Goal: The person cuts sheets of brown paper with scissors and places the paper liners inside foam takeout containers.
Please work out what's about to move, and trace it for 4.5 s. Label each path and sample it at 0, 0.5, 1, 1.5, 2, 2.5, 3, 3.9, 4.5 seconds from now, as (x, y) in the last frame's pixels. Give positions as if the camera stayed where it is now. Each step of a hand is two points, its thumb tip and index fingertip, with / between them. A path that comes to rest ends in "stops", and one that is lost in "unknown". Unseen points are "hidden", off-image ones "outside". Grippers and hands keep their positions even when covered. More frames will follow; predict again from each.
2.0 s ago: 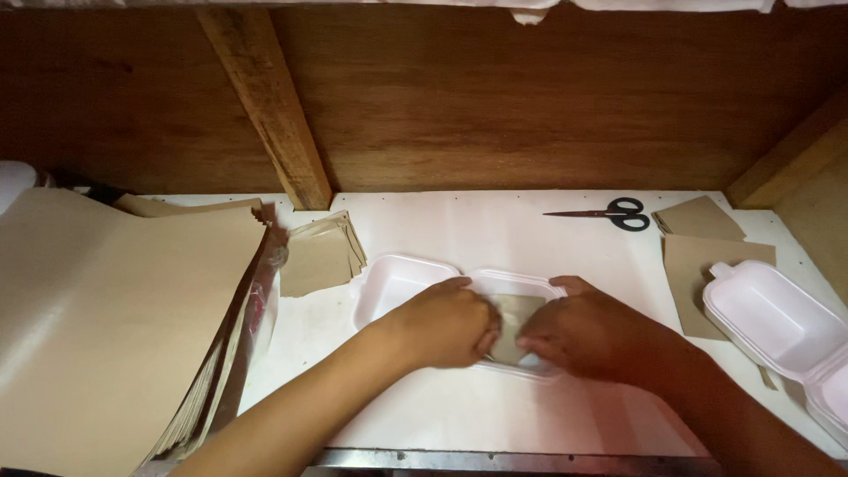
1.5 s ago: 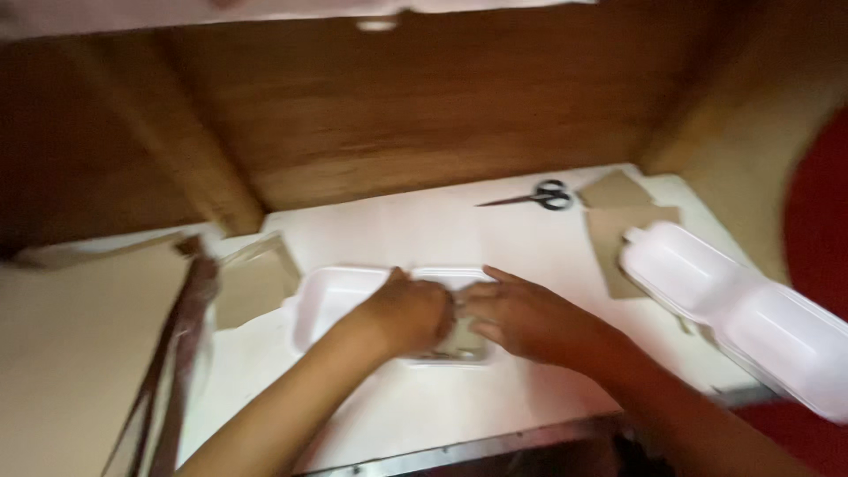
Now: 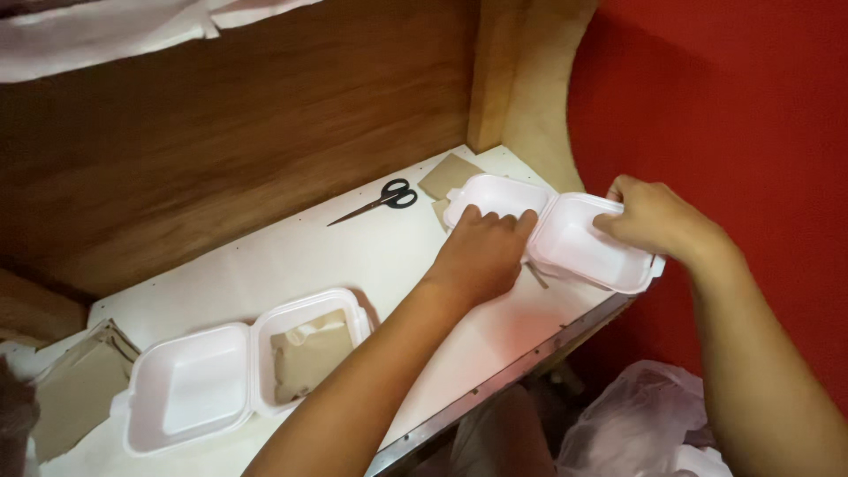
white foam clamshell container: (549, 232) (392, 223) (245, 380) (262, 375) stops
square brown paper liner: hidden hidden hidden hidden hidden (33, 409) (12, 392) (303, 364) (327, 364)
left hand: (499, 254)/(521, 230) (373, 269)/(381, 245) (213, 447)/(224, 408) (258, 419)/(237, 385) (227, 426)/(214, 395) (52, 449)/(72, 438) outside/(0, 402) (287, 403)/(285, 417) (316, 387)/(311, 359)
right hand: (600, 224)/(612, 214) (475, 195)/(460, 162) (309, 315)/(288, 304) (351, 302)/(285, 305) (301, 351)/(254, 308) (98, 426)/(85, 419) (30, 371)/(25, 381) (339, 381)/(359, 380) (343, 379)/(333, 355)

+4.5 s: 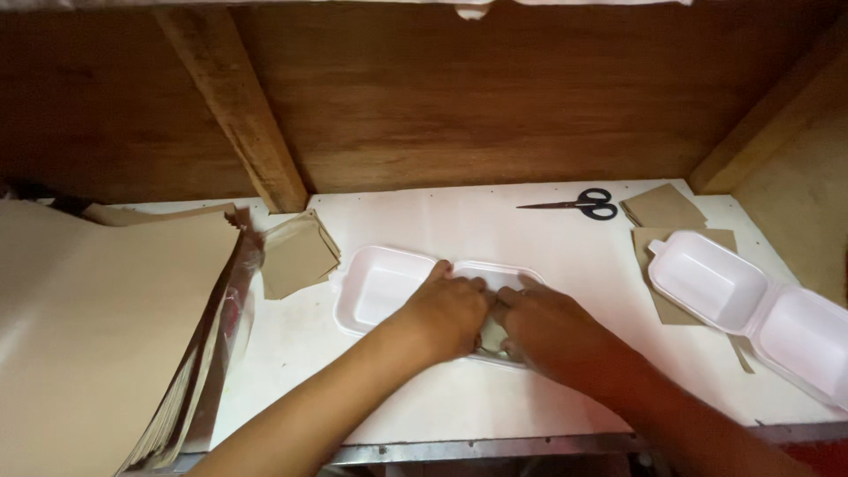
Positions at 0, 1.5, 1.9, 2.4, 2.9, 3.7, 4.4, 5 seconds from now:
white foam clamshell container: (758, 313) (760, 313) (746, 242) (454, 289) (460, 307) (461, 300) stops
square brown paper liner: hidden hidden hidden hidden hidden (275, 249) (500, 309) (511, 334)
left hand: (477, 342)/(477, 315) (738, 342)/(794, 319) (753, 271)/(827, 241) (430, 336)/(447, 301) (428, 344)/(434, 317) (279, 278)/(284, 271) (473, 337)/(489, 342) (492, 339)/(503, 318)
right hand: (505, 348)/(500, 322) outside outside (542, 278)/(540, 271) (523, 291)/(520, 267) (302, 256)/(309, 253) (539, 338)/(523, 324) (507, 342)/(511, 335)

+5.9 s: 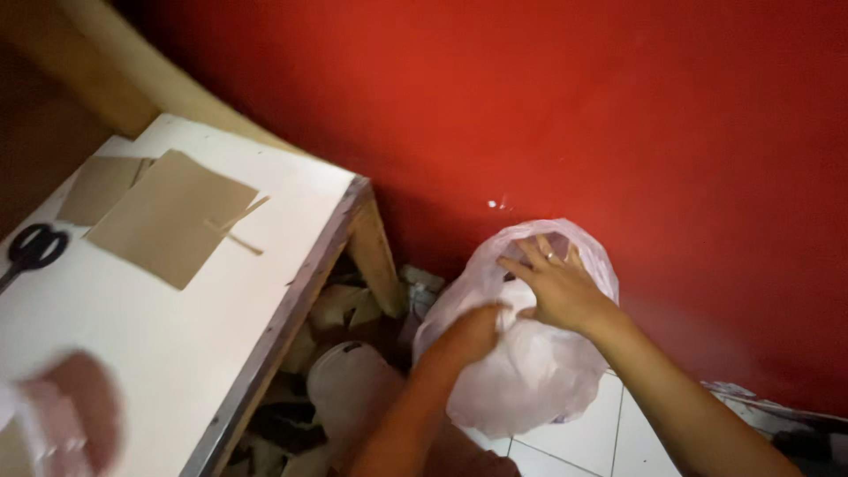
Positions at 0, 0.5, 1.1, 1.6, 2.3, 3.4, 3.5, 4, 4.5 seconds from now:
stack of white foam containers: hidden hidden (552, 306) (548, 302) (477, 293) (464, 309) (463, 306) (417, 309) (278, 348)
white foam clamshell container: hidden hidden hidden hidden hidden (515, 323) (516, 326) (504, 287) (320, 292)
left hand: (494, 333)/(507, 309) (501, 323)/(498, 309) (521, 280)/(517, 292) (554, 337)/(531, 250) (514, 303)/(473, 224) (498, 300)/(452, 251) (494, 299)/(447, 250) (421, 293)/(377, 212) (115, 373)/(151, 231)
right hand: (521, 318)/(500, 264) (526, 298)/(529, 288) (559, 283)/(549, 257) (559, 250)/(558, 215) (504, 309)/(515, 301) (512, 293)/(511, 303) (519, 299)/(507, 297) (502, 228)/(482, 214) (181, 197)/(171, 122)

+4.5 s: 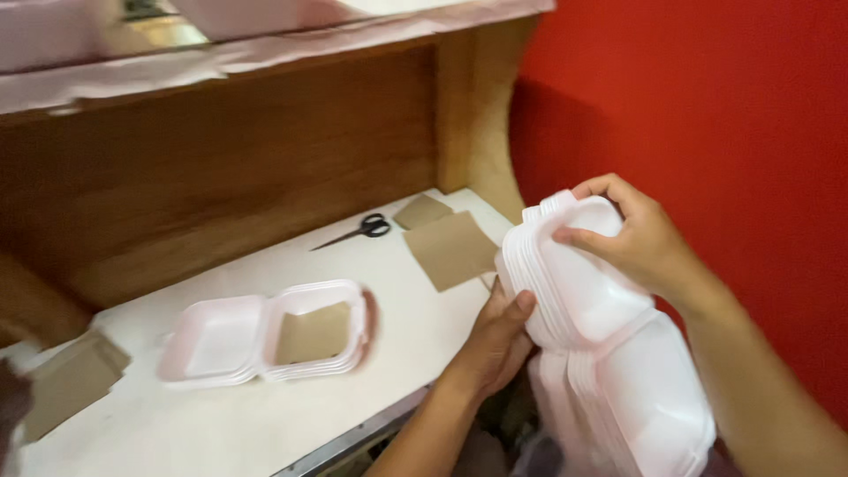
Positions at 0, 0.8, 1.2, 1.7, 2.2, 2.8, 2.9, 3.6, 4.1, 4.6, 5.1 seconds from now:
white foam clamshell container: (262, 334) (262, 334) (262, 334) (262, 334) (264, 332) (240, 344) (239, 341) (237, 353) stops
stack of white foam containers: (570, 347) (490, 261) (506, 254) (493, 254) stops
white foam clamshell container: (620, 329) (493, 243) (509, 238) (495, 234) (495, 234) (495, 234) (495, 234) (508, 237) (505, 229) (447, 213) (221, 314)
square brown paper liner: (313, 334) (313, 334) (313, 334) (313, 334) (304, 331) (289, 332) (289, 331) (294, 336) stops
left hand: (527, 295)/(532, 245) (476, 256)/(446, 248) (482, 245)/(447, 227) (416, 277)/(424, 255) (285, 302)/(279, 291) (256, 306)/(251, 302) (260, 306)/(252, 301) (488, 243)/(472, 255) (481, 245)/(473, 250) (411, 226)/(428, 265) (110, 334)/(97, 313)
right hand: (559, 236)/(575, 201) (470, 212)/(476, 192) (502, 216)/(509, 207) (514, 215)/(515, 204) (311, 336)/(295, 316) (292, 343)/(288, 326) (297, 337)/(291, 322) (540, 225)/(543, 210) (535, 217)/(536, 208) (489, 201)/(491, 184) (234, 278)/(217, 275)

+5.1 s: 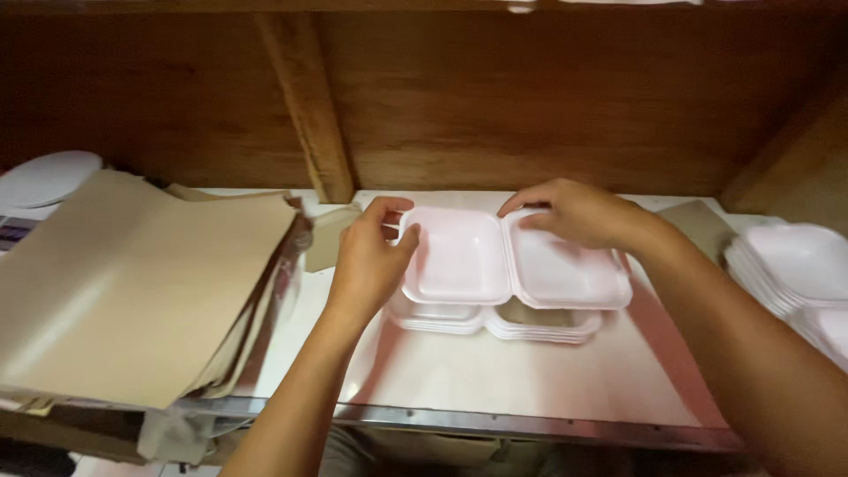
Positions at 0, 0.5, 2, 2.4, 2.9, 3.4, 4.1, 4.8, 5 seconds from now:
white foam clamshell container: (511, 260) (490, 283) (491, 280) (491, 280) (491, 280) (491, 280) (491, 280) hidden hidden
white foam clamshell container: hidden hidden hidden hidden hidden outside outside (489, 284) (491, 288)
square brown paper liner: hidden hidden (536, 235) (531, 279) (547, 295) (541, 291) (541, 291) hidden hidden
left hand: (414, 233)/(407, 210) (402, 261)/(402, 241) (515, 256)/(526, 250) (503, 304)/(502, 301) (535, 302)/(527, 293) (791, 286)/(818, 297) (774, 272)/outside (466, 322)/(483, 302) (474, 326)/(483, 301)
right hand: (522, 226)/(504, 215) (509, 262)/(496, 237) (562, 244)/(550, 239) (564, 305)/(554, 308) (566, 305)/(561, 302) outside outside (516, 254)/(515, 240) (514, 254)/(509, 237)

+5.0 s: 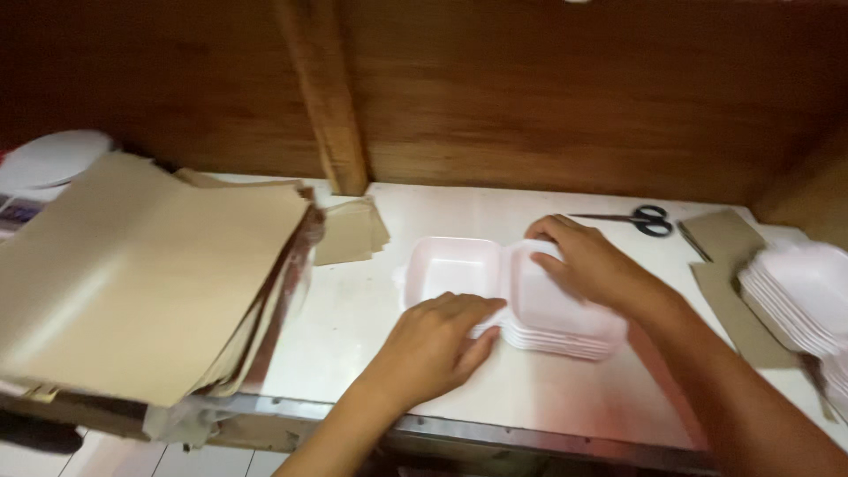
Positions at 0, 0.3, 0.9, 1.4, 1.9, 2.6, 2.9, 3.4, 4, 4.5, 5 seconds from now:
white foam clamshell container: hidden hidden hidden hidden hidden hidden hidden outside outside (697, 225) (515, 290)
square brown paper liner: hidden hidden (321, 228) (325, 224) (556, 266) (569, 304) (576, 306) (581, 304) (581, 304) (581, 304) hidden
left hand: (495, 334)/(504, 307) (380, 260)/(374, 240) (353, 263)/(338, 248) (303, 221)/(311, 221) (521, 292)/(528, 286) (541, 319)/(536, 300) (583, 275)/(570, 265) (820, 329)/(836, 326) outside (654, 254)/(660, 252) (482, 331)/(483, 323)
right hand: (536, 257)/(530, 238) (433, 244)/(424, 231) (359, 249)/(357, 251) (361, 212)/(353, 201) (597, 292)/(578, 279) (578, 325)/(577, 316) (635, 300)/(622, 276) outside outside (741, 312)/(732, 296) (572, 352)/(555, 336)

